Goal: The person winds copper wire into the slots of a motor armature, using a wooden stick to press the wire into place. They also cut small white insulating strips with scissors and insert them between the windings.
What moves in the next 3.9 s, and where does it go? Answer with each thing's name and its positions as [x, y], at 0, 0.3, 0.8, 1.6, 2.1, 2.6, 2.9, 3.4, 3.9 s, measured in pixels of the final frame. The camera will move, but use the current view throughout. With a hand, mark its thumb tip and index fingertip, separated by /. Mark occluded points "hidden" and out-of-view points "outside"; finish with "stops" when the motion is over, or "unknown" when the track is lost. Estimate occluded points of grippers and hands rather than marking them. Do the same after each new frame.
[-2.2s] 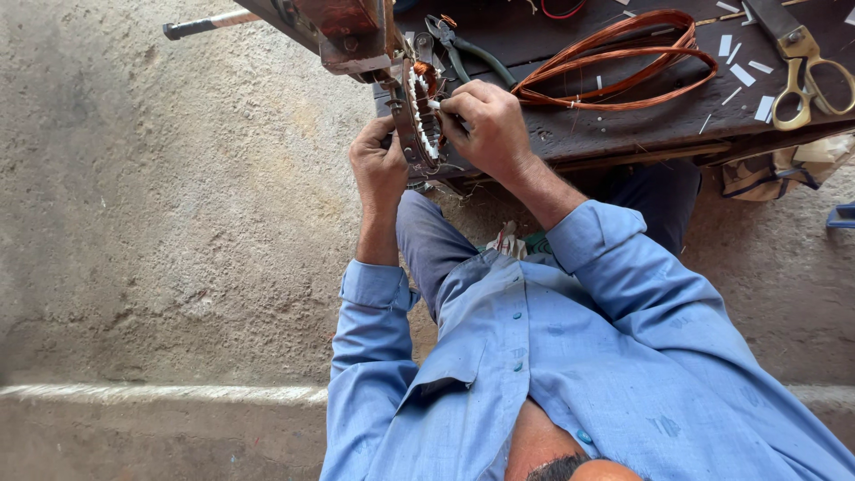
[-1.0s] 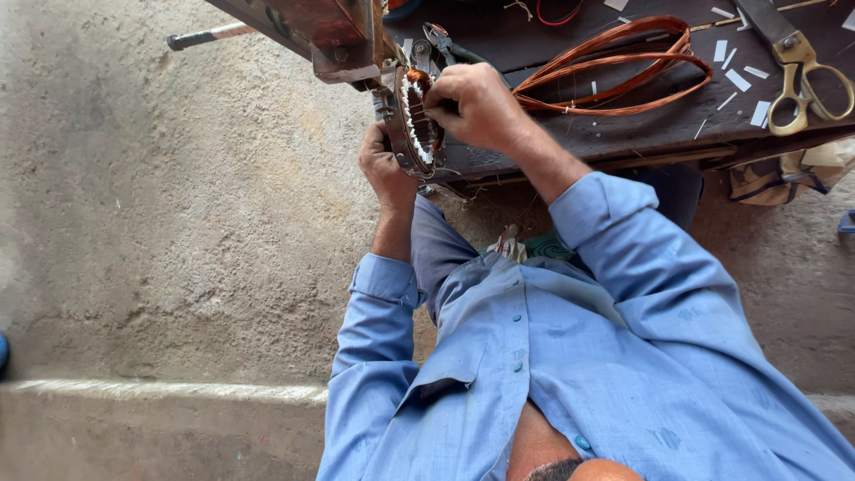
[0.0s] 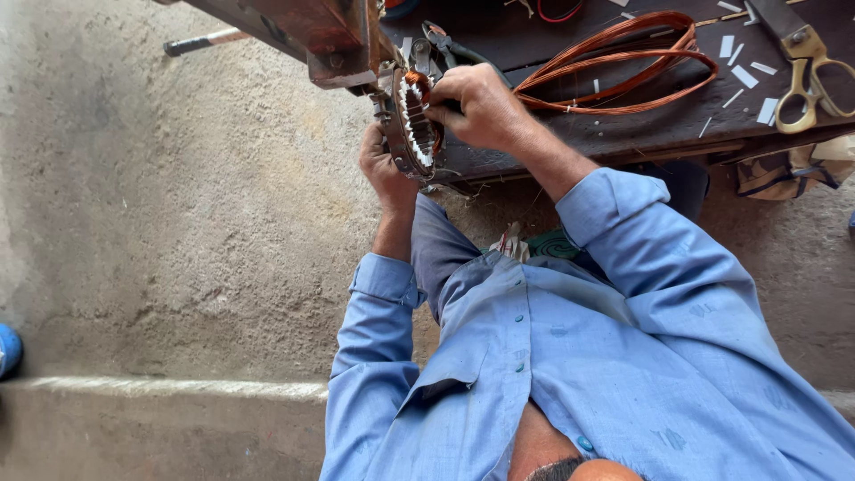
left hand: [404, 128]/[405, 130] [413, 134]/[408, 129] [411, 132]/[405, 132] [407, 133]/[405, 131] [399, 117]/[402, 115] [408, 122]/[401, 118] [397, 109]/[402, 103] [401, 119]/[409, 112] [400, 121]/[405, 114]
right hand: [428, 113]/[429, 102] [434, 101]/[431, 103] [429, 109]/[431, 108] [425, 114]/[424, 102] [429, 105]/[429, 104] [431, 111]/[435, 108] [435, 100]/[434, 104] [434, 118]/[445, 116] [436, 109]/[446, 113]

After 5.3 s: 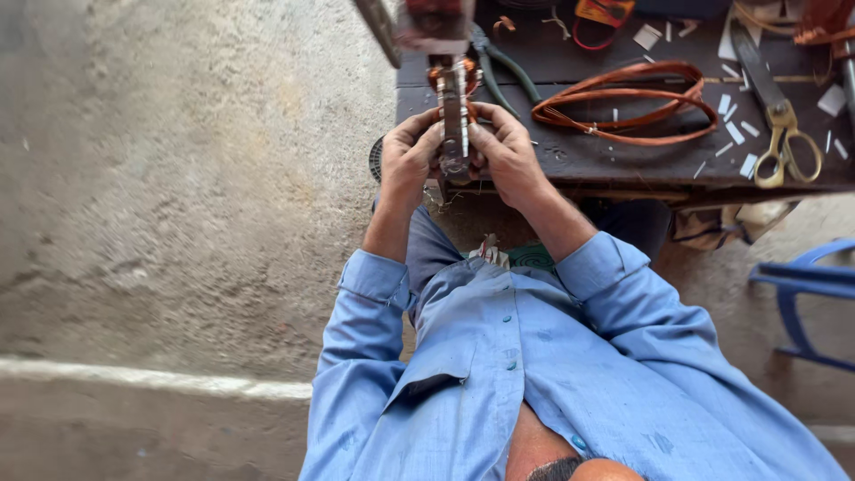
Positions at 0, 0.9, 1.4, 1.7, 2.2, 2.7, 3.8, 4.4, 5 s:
small copper wire coil: [457, 91] [447, 94] [445, 104] [456, 105] [456, 96] [454, 95] [458, 87] [459, 82] [465, 105]
left hand: [439, 129]/[444, 115] [445, 141]/[450, 125] [414, 134]/[420, 103] [438, 127]/[450, 114] [428, 126]/[439, 128] [417, 138]/[425, 131] [427, 118]/[439, 119] [426, 120]/[435, 115] [425, 131]/[411, 102]
right hand: [470, 124]/[462, 109] [481, 114]/[469, 115] [501, 108]/[492, 132] [487, 118]/[480, 143] [460, 131]/[461, 154] [461, 126]/[463, 123] [464, 114]/[461, 106] [464, 117]/[463, 118] [518, 110]/[509, 99]

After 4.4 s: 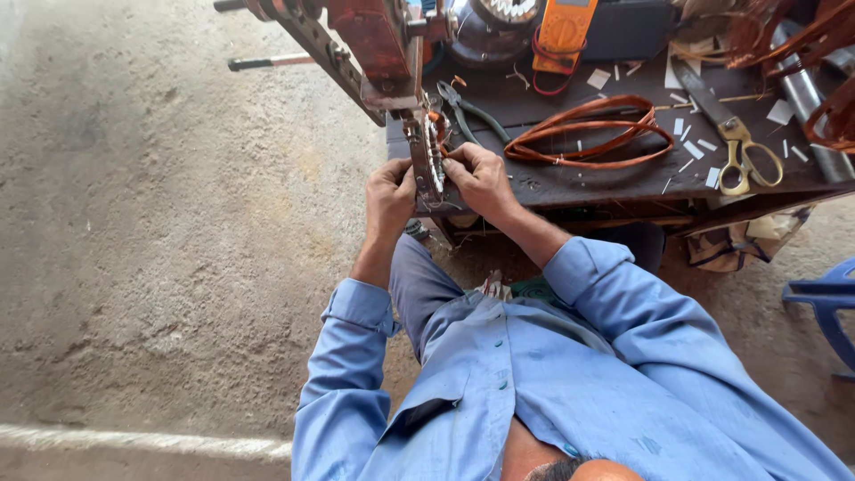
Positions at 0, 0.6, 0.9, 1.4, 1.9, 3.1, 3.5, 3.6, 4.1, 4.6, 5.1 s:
left hand: [414, 167]/[421, 161] [400, 171]/[387, 149] [372, 172]/[378, 174] [412, 175]/[418, 164] [414, 177]/[420, 172] [407, 178]/[408, 149] [421, 165]/[414, 133] [438, 159]/[433, 133] [404, 178]/[412, 164] [400, 161]/[390, 136] [405, 143]/[398, 143]
right hand: [444, 160]/[445, 161] [486, 148]/[478, 140] [459, 193]/[458, 193] [443, 169]/[450, 178] [446, 171]/[450, 176] [435, 168]/[438, 155] [434, 168]/[438, 153] [434, 168]/[432, 158] [438, 164]/[434, 153] [419, 162]/[403, 152] [392, 164]/[393, 165]

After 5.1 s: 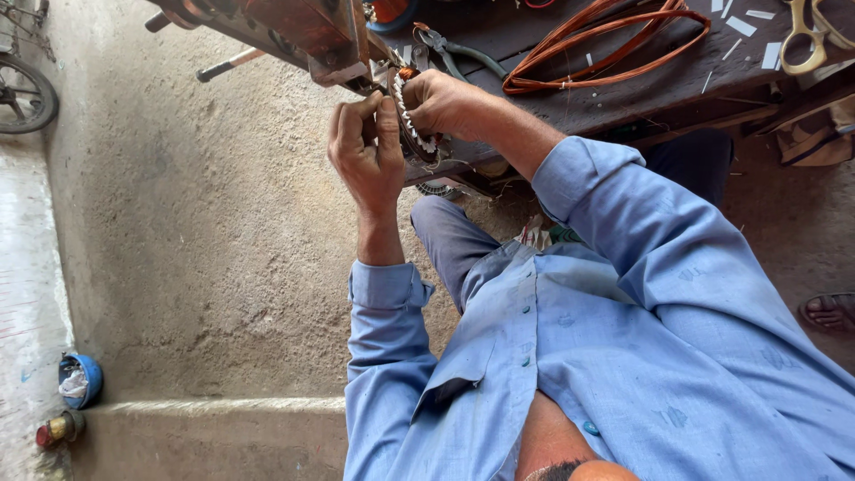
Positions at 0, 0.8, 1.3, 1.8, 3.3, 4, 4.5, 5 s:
left hand: [387, 101]/[382, 104] [389, 110]/[385, 100] [391, 110]/[386, 99] [392, 108]/[389, 100] [412, 191]/[407, 176] [399, 151]/[398, 136] [411, 102]/[408, 81] [415, 97]/[418, 83]
right hand: [388, 126]/[391, 126] [416, 131]/[400, 124] [415, 96]/[392, 65] [415, 95]/[399, 75] [411, 19]/[416, 36] [441, 95]/[447, 91] [441, 82]/[436, 80] [435, 92]/[427, 82]

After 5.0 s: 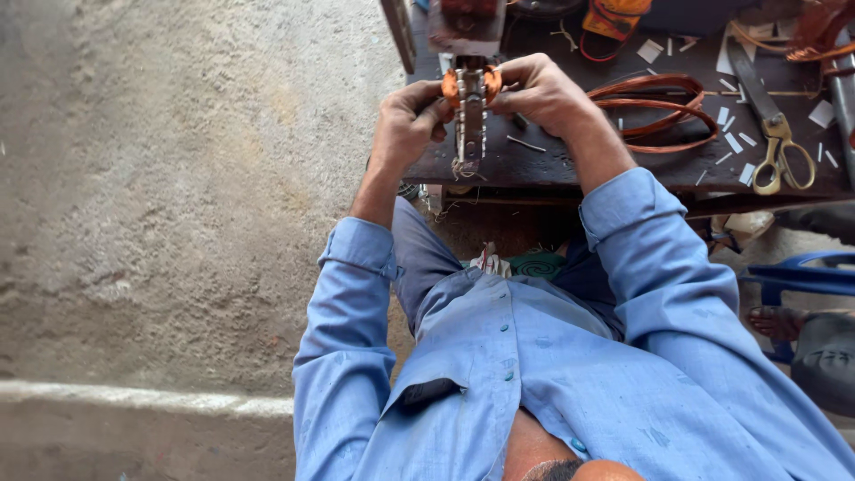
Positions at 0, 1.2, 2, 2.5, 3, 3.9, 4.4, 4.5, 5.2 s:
left hand: [447, 100]/[455, 87] [413, 223]/[412, 217] [430, 219]/[429, 211] [426, 226]/[425, 217] [429, 117]/[426, 64] [461, 99]/[457, 68] [420, 138]/[416, 119] [420, 142]/[416, 124] [396, 215]/[389, 203]
right hand: [480, 105]/[473, 92] [545, 227]/[544, 216] [538, 237]/[537, 225] [526, 237]/[525, 228] [516, 249]/[515, 237] [518, 234]/[517, 223] [543, 211]/[541, 200] [548, 187]/[547, 176] [491, 84]/[482, 50]

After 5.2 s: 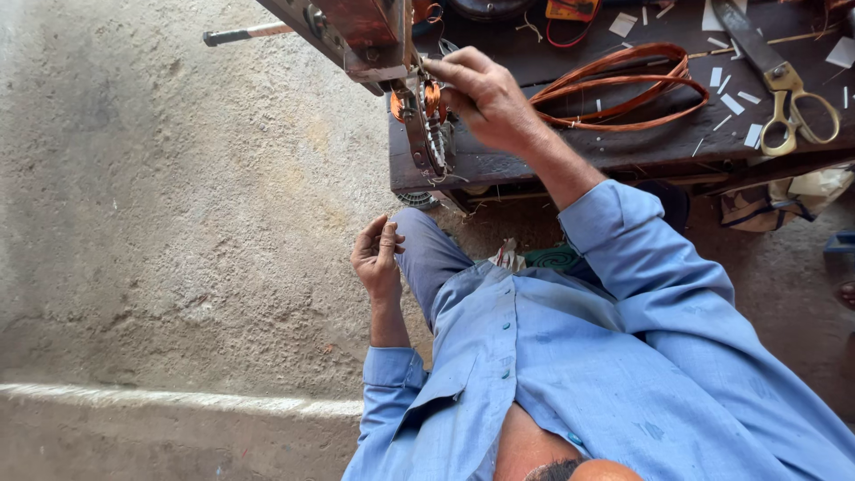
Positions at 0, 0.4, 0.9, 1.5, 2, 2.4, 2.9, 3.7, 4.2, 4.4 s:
left hand: [390, 226]/[385, 216] [387, 194]/[382, 180] [397, 130]/[407, 126] [404, 129]/[410, 126] [404, 146]/[403, 131] [395, 141]/[396, 141] [390, 158]/[383, 132] [373, 216]/[372, 216] [431, 222]/[428, 218] [455, 225]/[452, 219]
right hand: [445, 93]/[426, 64] [465, 96]/[464, 78] [439, 111]/[441, 104] [436, 114]/[439, 106] [431, 134]/[437, 126] [425, 135]/[432, 124] [430, 149]/[437, 138] [492, 190]/[497, 183] [506, 183]/[512, 178] [525, 177]/[534, 171]

